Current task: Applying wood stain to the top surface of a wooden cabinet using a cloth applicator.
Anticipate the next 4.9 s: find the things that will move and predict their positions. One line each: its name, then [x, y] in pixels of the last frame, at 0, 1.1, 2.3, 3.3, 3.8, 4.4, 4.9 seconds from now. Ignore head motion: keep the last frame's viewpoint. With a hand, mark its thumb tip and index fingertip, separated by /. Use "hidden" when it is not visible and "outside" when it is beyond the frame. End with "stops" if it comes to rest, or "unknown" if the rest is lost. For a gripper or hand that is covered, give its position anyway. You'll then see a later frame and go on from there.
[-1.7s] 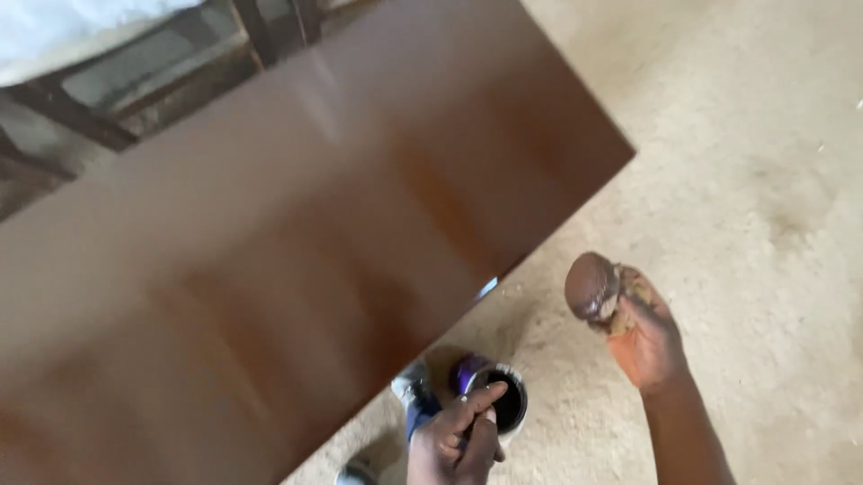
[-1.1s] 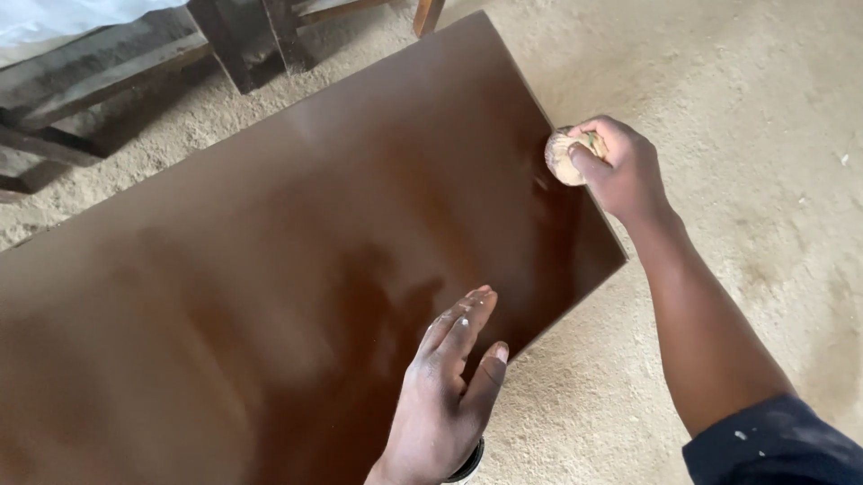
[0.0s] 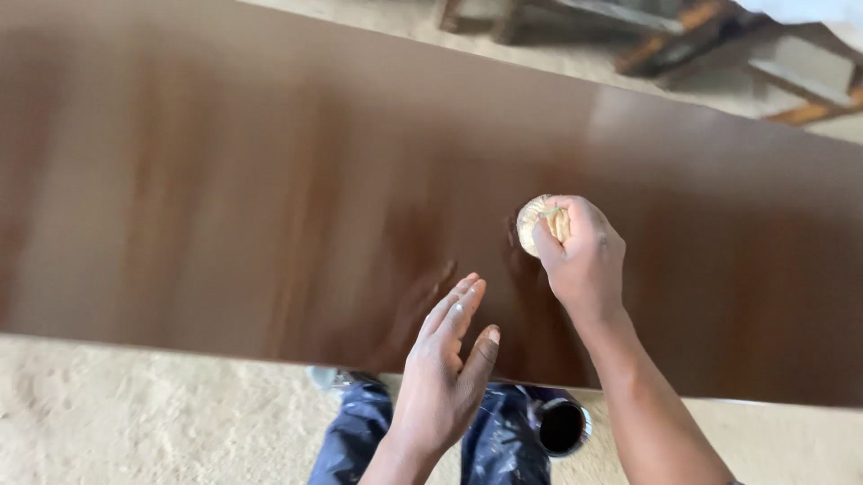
round cloth stain applicator pad: [541, 225] outside [447, 468] [537, 401] [540, 411] [530, 407] [532, 419]
left hand: [491, 332]/[482, 286] outside outside outside/[564, 451] outside/[573, 462] outside/[570, 469] outside/[581, 478]
right hand: [549, 224]/[553, 209] outside [453, 483]/[464, 458] [542, 405]/[536, 406] [545, 408]/[541, 403] [541, 408]/[535, 408] [544, 421]/[540, 412]

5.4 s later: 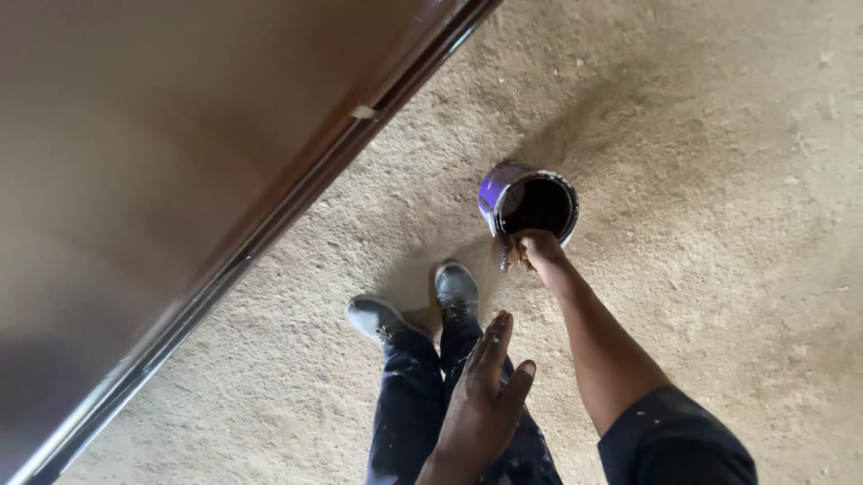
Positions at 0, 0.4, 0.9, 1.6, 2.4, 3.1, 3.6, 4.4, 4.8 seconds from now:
round cloth stain applicator pad: [510, 251] [561, 213] hidden outside outside outside outside outside [384, 375]
left hand: [529, 367]/[507, 314] [442, 409]/[458, 354] outside unknown
right hand: [524, 240]/[507, 242] [585, 212]/[573, 200] unknown

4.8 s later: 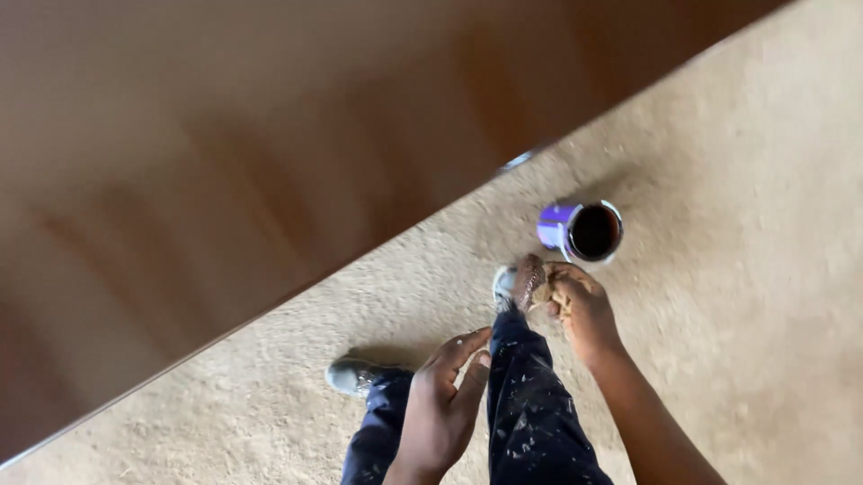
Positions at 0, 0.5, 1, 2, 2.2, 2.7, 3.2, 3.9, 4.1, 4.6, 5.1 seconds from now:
round cloth stain applicator pad: [533, 283] [579, 227] [567, 228] [576, 240] [579, 233] [576, 231] [571, 242] [611, 232] [723, 172] outside outside
left hand: [487, 356]/[492, 334] [608, 271]/[596, 255] [617, 269]/[602, 259] [628, 275]/[614, 262] [614, 281]/[603, 267] [586, 278]/[574, 268] [587, 277]/[575, 268] [621, 251]/[615, 241] [688, 174]/[678, 176] outside/[834, 47] outside
right hand: [556, 282]/[547, 273] [586, 224]/[582, 221] [573, 232]/[570, 232] [586, 231]/[587, 234] [585, 232]/[589, 231] [579, 239]/[587, 233] [583, 240]/[580, 239] [628, 222]/[620, 218] [744, 149]/[711, 139] outside outside

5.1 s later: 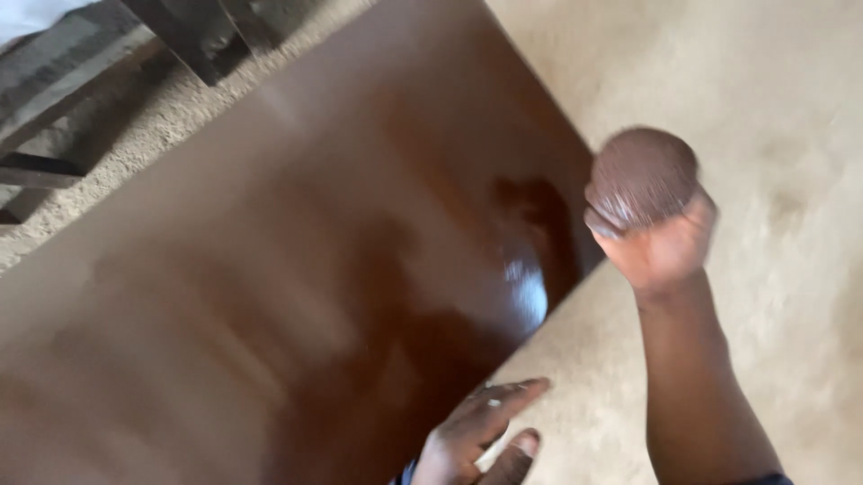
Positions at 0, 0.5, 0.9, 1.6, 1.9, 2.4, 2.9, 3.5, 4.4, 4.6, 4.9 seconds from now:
round cloth stain applicator pad: [643, 178] [536, 237] [498, 234] outside outside outside outside outside outside outside outside
left hand: [533, 437]/[540, 382] [520, 303]/[512, 279] [512, 292]/[511, 270] [660, 476]/[633, 293] outside/[118, 420] outside outside outside outside outside outside
right hand: [674, 170]/[644, 175] [544, 242]/[542, 228] [511, 234]/[505, 224] outside unknown

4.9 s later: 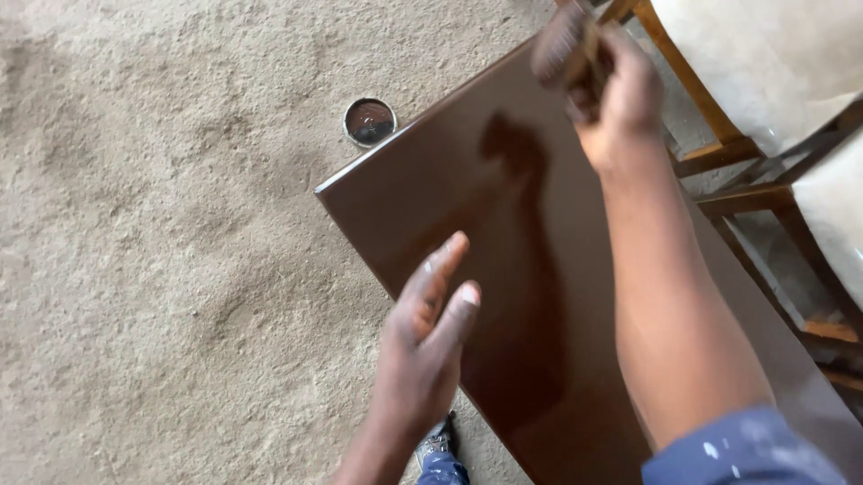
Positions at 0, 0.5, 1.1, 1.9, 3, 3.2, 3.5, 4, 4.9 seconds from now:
round cloth stain applicator pad: [569, 51] outside outside outside outside outside outside outside outside
left hand: [471, 291]/[462, 241] outside outside outside outside outside outside outside outside
right hand: [599, 27]/[605, 58] outside outside outside outside outside outside outside outside

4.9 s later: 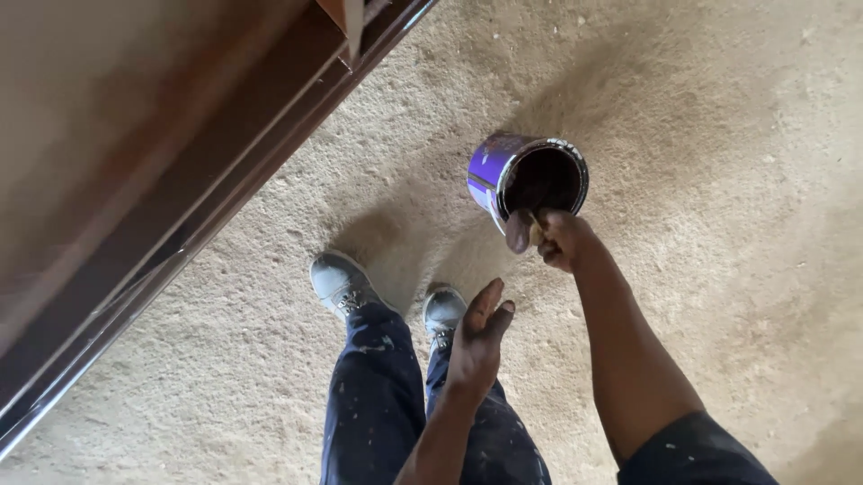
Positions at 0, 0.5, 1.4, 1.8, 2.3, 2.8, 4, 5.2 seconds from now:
round cloth stain applicator pad: [525, 230] [805, 143] hidden hidden hidden hidden hidden hidden
left hand: [509, 305]/[500, 280] [633, 456]/[696, 363] unknown
right hand: [536, 218]/[542, 223] outside/[775, 39] unknown

